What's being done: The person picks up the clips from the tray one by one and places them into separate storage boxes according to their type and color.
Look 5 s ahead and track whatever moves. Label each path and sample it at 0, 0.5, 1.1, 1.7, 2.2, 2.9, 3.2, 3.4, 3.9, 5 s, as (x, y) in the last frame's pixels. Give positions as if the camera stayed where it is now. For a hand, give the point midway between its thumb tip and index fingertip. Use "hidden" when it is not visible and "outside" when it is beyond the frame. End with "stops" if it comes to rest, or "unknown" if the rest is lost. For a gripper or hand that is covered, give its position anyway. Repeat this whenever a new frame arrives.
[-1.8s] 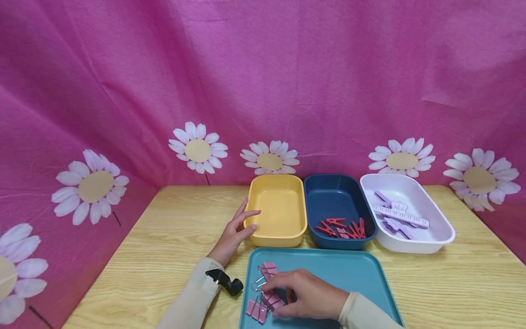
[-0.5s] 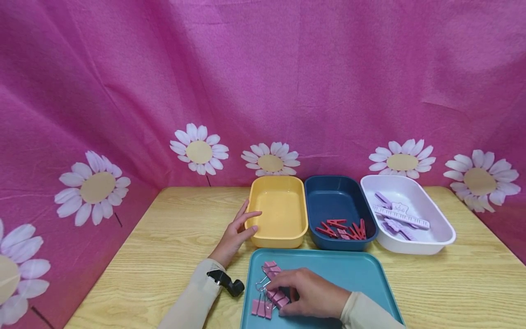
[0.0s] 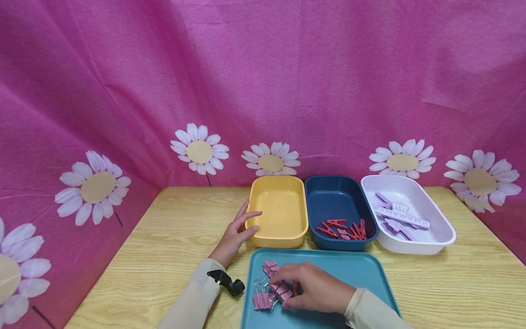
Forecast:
pink binder clip: (282, 292) (286, 283) (285, 271) (281, 243) (285, 227) (298, 218) (298, 219) (300, 221) (290, 232) (290, 232)
right hand: (277, 289) (278, 281) (280, 267) (279, 240) (284, 225) (297, 217) (297, 217) (297, 218) (298, 218) (290, 223)

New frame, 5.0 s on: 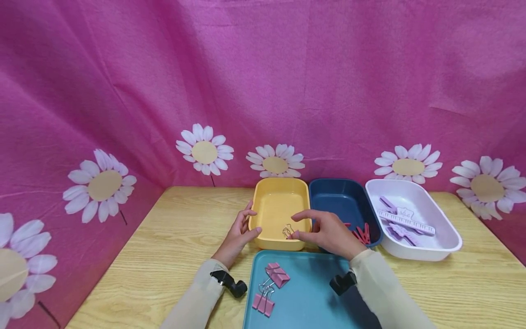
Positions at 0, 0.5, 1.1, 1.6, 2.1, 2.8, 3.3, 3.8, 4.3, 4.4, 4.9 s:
right hand: (294, 225) (288, 236) (280, 249) (275, 260) (274, 265) (274, 269) (273, 269) (275, 270) (275, 270) (275, 269) (274, 264)

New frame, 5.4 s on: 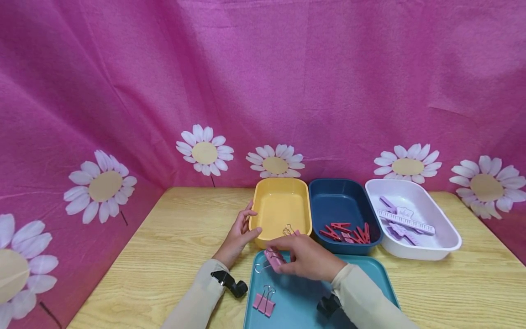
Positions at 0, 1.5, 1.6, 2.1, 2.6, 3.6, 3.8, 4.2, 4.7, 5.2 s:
pair of pink binder clips: (275, 260) (284, 236) (284, 235) (287, 231) (292, 226) stops
right hand: (272, 254) (284, 232) (284, 231) (287, 227) (293, 222) (293, 225) (293, 225) (293, 225) (292, 226) (282, 233)

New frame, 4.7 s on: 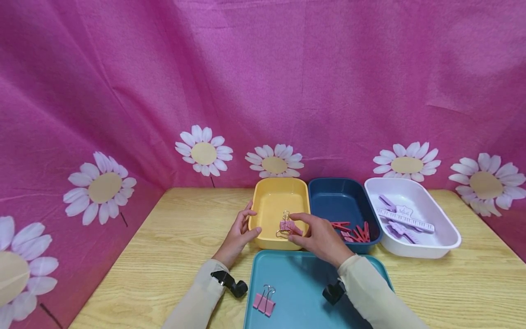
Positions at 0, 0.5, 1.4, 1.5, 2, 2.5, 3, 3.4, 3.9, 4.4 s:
right hand: (291, 225) (282, 232) (269, 253) (267, 257) (263, 273) (262, 283) (260, 291) (263, 302) stops

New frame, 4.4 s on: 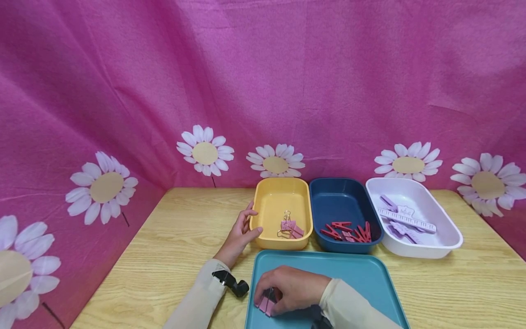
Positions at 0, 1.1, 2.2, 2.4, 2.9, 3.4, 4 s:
pink binder clip: (267, 305) (268, 280) (283, 240) (286, 238) (291, 233) stops
right hand: (266, 301) (266, 275) (281, 237) (283, 234) (288, 229) stops

